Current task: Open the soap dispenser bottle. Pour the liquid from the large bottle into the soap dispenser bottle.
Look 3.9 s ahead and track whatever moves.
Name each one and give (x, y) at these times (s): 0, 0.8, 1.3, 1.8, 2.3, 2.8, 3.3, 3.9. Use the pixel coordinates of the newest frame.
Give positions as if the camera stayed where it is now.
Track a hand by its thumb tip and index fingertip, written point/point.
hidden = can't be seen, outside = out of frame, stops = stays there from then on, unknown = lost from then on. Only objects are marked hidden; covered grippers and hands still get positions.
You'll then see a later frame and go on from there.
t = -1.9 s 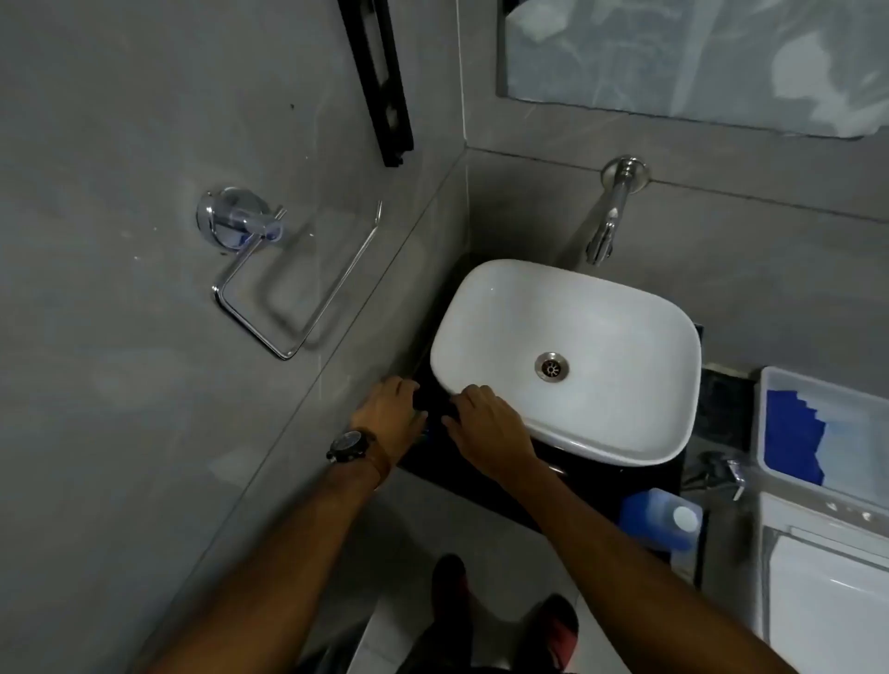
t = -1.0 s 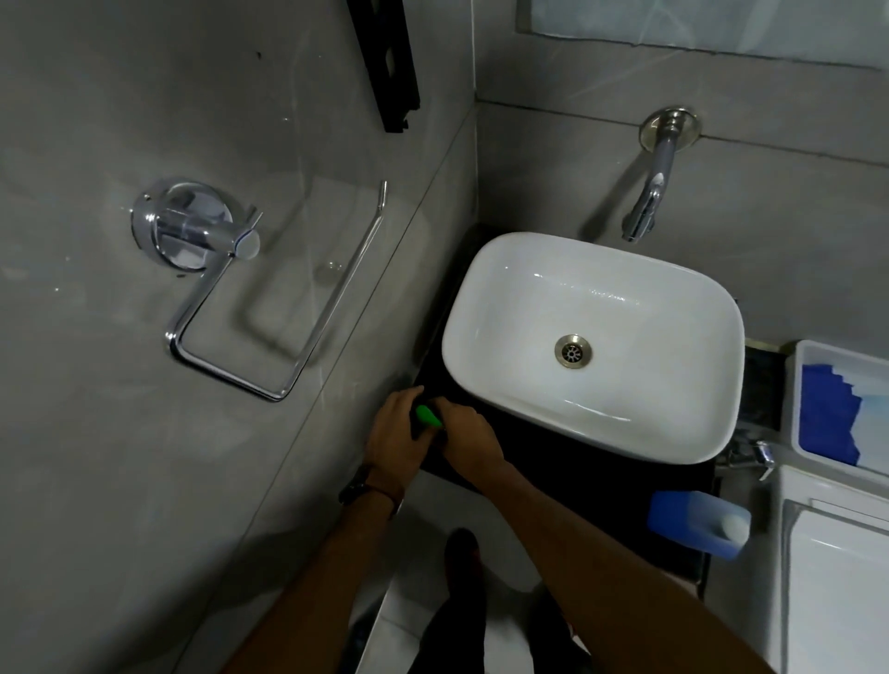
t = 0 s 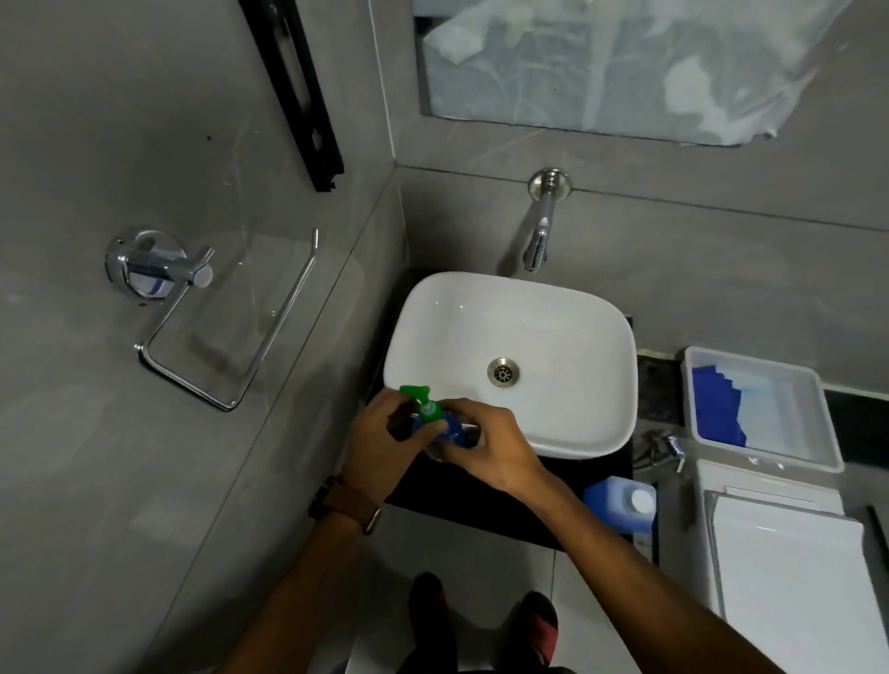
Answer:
small blue Dettol soap dispenser bottle: (443, 428) (550, 417) (566, 449) (561, 463) (557, 466) (507, 477) (432, 476) (426, 461)
green pump cap with tube: (425, 404) (438, 284) (408, 441) (420, 443) (423, 443) (417, 448) stops
left hand: (442, 424)/(428, 395) (458, 300)/(432, 274) (415, 442)/(411, 440) (437, 437)/(428, 451) (439, 436)/(430, 451) (424, 456)/(424, 465) (407, 484)/(405, 469) (402, 471)/(399, 453)
right hand: (431, 442)/(430, 404) (535, 427)/(547, 383) (556, 464)/(569, 425) (553, 484)/(566, 441) (550, 492)/(562, 448) (502, 500)/(507, 459) (431, 489)/(431, 464) (425, 477)/(424, 449)

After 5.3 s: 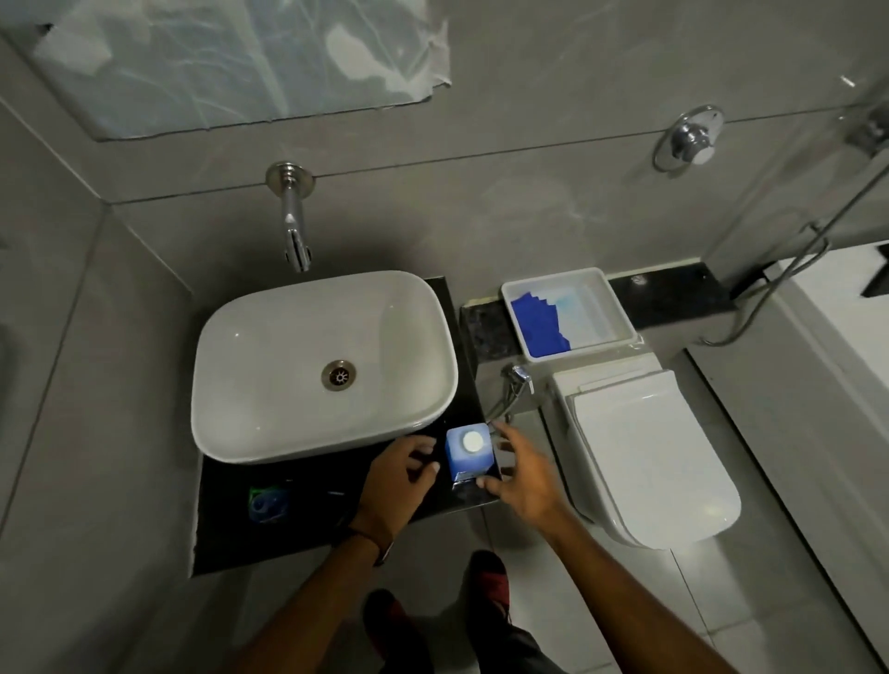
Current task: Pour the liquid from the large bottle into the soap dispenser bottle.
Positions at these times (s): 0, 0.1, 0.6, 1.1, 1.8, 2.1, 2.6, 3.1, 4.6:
large rectangular bottle of blue liquid: (469, 453) (473, 451) (481, 443) (449, 384) (393, 293) (369, 301) (371, 332) (421, 404) (439, 442)
small white screw cap: (472, 441) (474, 441) (468, 443) (439, 340) (389, 189) (364, 188) (327, 206) (358, 434) (371, 478)
left hand: (434, 468)/(434, 447) (452, 456)/(452, 428) (467, 450)/(468, 428) (464, 364)/(445, 316) (381, 217)/(366, 172) (376, 208)/(365, 144) (329, 230)/(304, 175) (370, 443)/(354, 420) (360, 524)/(355, 510)
right hand: (478, 488)/(492, 431) (474, 481)/(486, 419) (477, 467)/(476, 437) (446, 411)/(452, 339) (408, 322)/(412, 231) (396, 329)/(395, 234) (397, 353)/(396, 260) (433, 421)/(440, 347) (459, 482)/(453, 434)

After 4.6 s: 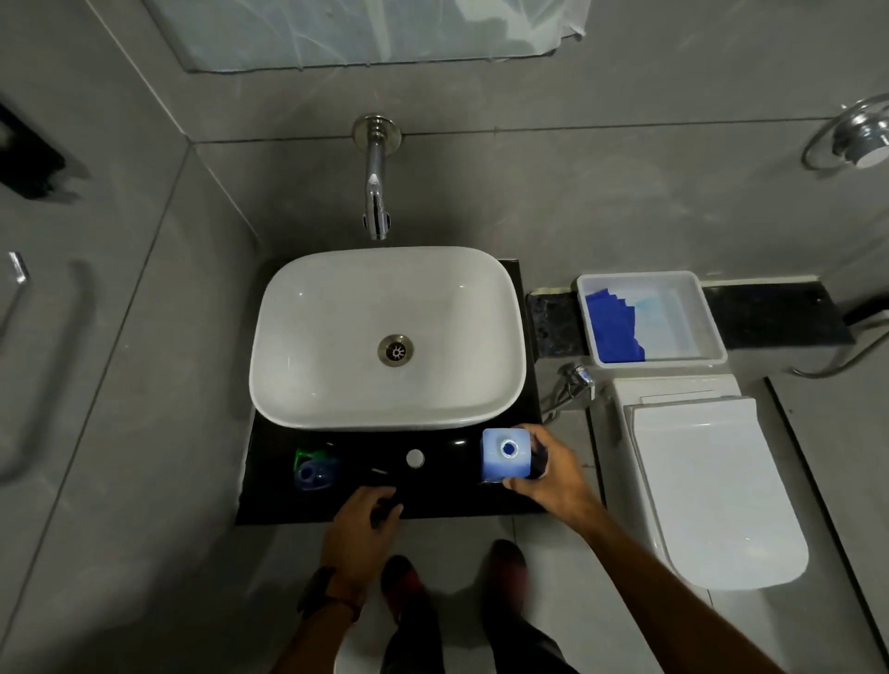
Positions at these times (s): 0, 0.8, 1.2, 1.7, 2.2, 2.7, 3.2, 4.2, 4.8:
small blue Dettol soap dispenser bottle: (315, 474) (309, 476) (308, 479) (327, 405) (323, 298) (331, 297) (326, 304) (334, 280) (329, 275)
large rectangular bottle of blue liquid: (506, 454) (505, 453) (506, 457) (497, 390) (516, 156) (482, 128) (503, 125) (496, 93) (490, 84)
left hand: (401, 512)/(398, 497) (324, 505)/(307, 459) (329, 499)/(314, 466) (351, 422)/(331, 378) (374, 305)/(343, 251) (374, 302)/(351, 240) (370, 308)/(345, 241) (361, 293)/(339, 215) (359, 295)/(338, 216)
right hand: (511, 490)/(512, 439) (498, 491)/(504, 430) (499, 492)/(503, 443) (480, 442)/(514, 364) (487, 260)/(535, 64) (459, 239)/(492, 22) (528, 220)/(516, 5) (537, 187)/outside (544, 171)/outside

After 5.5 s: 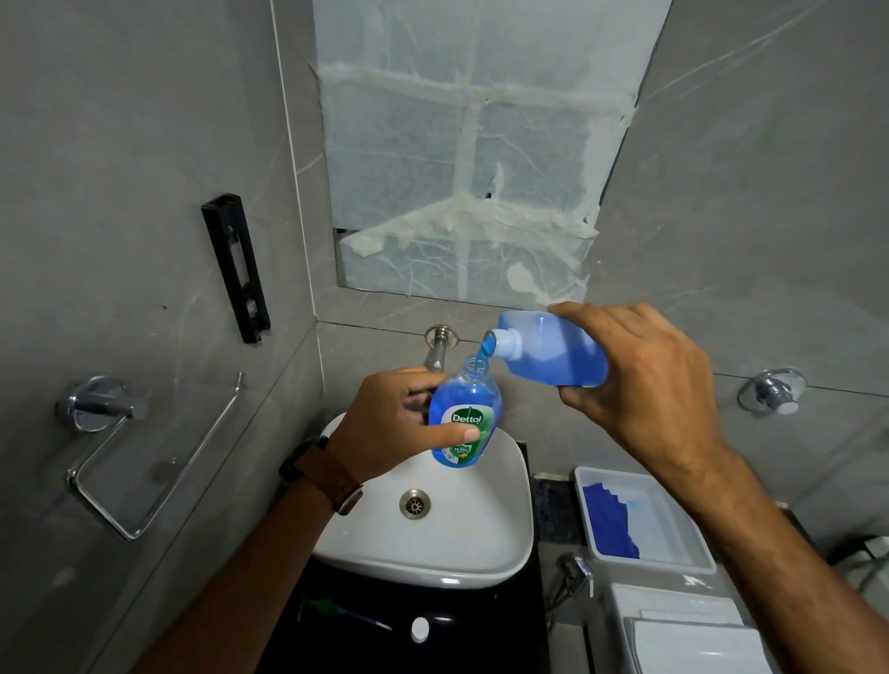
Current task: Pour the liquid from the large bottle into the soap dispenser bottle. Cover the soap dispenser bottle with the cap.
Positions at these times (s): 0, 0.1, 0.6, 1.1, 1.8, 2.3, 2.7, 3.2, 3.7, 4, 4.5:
small blue Dettol soap dispenser bottle: (465, 416) (465, 416) (466, 417) (466, 417) (462, 415) (462, 415) (444, 443) (369, 558) (342, 614) (345, 624) (346, 623)
large rectangular bottle of blue liquid: (551, 349) (552, 349) (553, 350) (551, 348) (548, 348) (544, 353) (526, 406) (501, 568) (503, 626) stops
left hand: (471, 429)/(464, 387) (469, 430)/(462, 388) (473, 433)/(466, 392) (470, 433)/(465, 390) (466, 432)/(460, 387) (468, 432)/(464, 389) (453, 461)/(449, 421) (378, 582)/(371, 532) (343, 646)/(341, 598) (348, 654)/(345, 611) (348, 652)/(347, 608)
right hand: (570, 383)/(567, 311) (572, 384)/(567, 312) (574, 385)/(569, 312) (571, 386)/(566, 311) (570, 386)/(561, 311) (565, 389)/(557, 316) (515, 453)/(535, 377) (489, 596)/(518, 532) (496, 668)/(515, 609) (498, 664)/(514, 605) (503, 665)/(515, 605)

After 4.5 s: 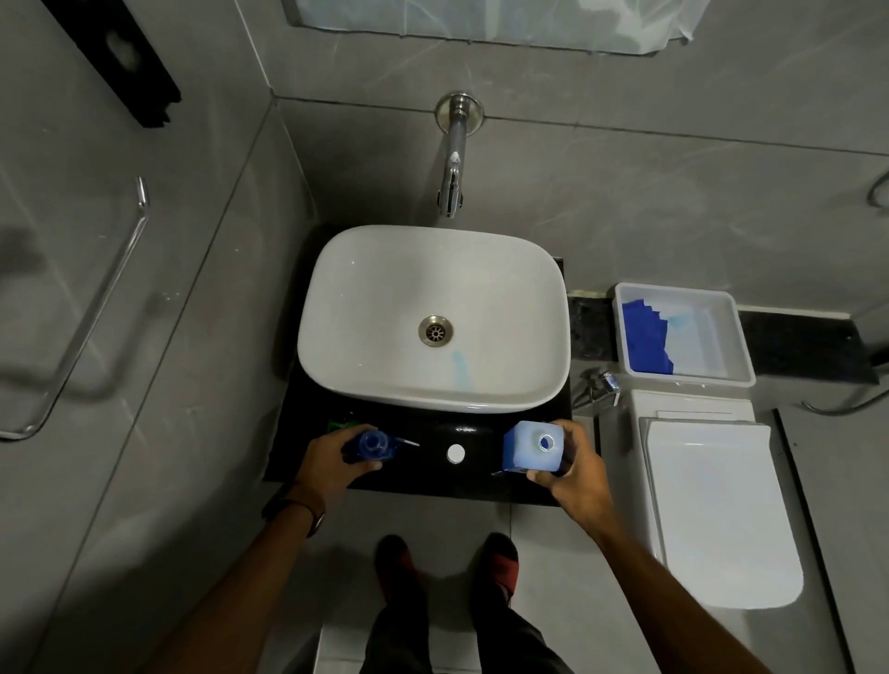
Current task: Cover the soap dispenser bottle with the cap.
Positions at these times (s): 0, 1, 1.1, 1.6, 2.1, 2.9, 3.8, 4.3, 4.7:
small blue Dettol soap dispenser bottle: (374, 446) (377, 448) (377, 448) (377, 448) (380, 450) (404, 431) (444, 391) (451, 378) (448, 370)
green pump cap with tube: (340, 427) (340, 427) (340, 427) (342, 425) (331, 412) (301, 378) (408, 348) (433, 335) (449, 342)
left hand: (378, 472)/(372, 434) (338, 497)/(333, 473) (333, 493)/(330, 472) (340, 425)/(342, 444) (353, 418)/(339, 430) (315, 392)/(301, 382) (423, 374)/(401, 348) (442, 366)/(426, 330) (461, 376)/(440, 333)
right hand: (531, 480)/(546, 433) (449, 513)/(459, 499) (432, 503)/(443, 489) (403, 485)/(418, 460) (370, 478)/(377, 428) (396, 459)/(401, 422) (438, 412)/(444, 377) (438, 398)/(454, 356) (439, 389)/(460, 344)

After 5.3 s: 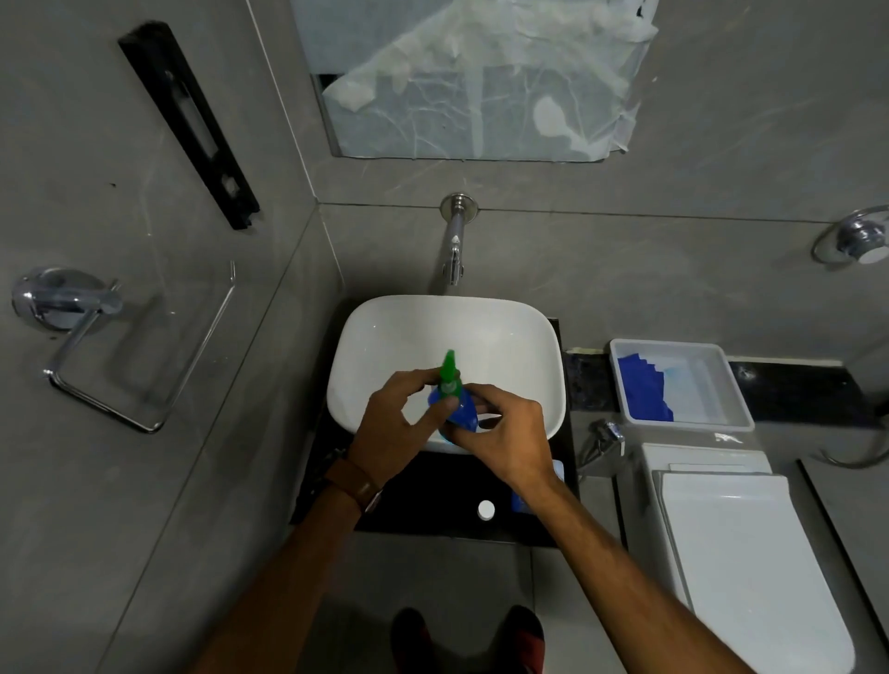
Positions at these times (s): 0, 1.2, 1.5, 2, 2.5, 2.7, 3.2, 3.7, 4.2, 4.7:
small blue Dettol soap dispenser bottle: (456, 410) (427, 419) (413, 422) (378, 429) (367, 425) (367, 425) (351, 448) (340, 468) (333, 468) (323, 476)
green pump cap with tube: (450, 379) (416, 390) (400, 399) (360, 408) (336, 405) (336, 406) (334, 434) (320, 464) (316, 466) (311, 467)
left hand: (451, 401)/(446, 373) (423, 412)/(413, 385) (425, 419)/(401, 390) (384, 423)/(359, 397) (340, 416)/(323, 403) (340, 419)/(321, 408) (304, 451)/(290, 437) (314, 497)/(308, 474) (311, 494)/(304, 474) (348, 527)/(347, 508)
right hand: (446, 423)/(461, 383) (420, 433)/(430, 397) (412, 439)/(415, 403) (373, 447)/(379, 404) (352, 444)/(363, 403) (352, 444)/(363, 404) (339, 471)/(345, 430) (327, 483)/(330, 454) (327, 481)/(326, 452) (397, 522)/(397, 491)

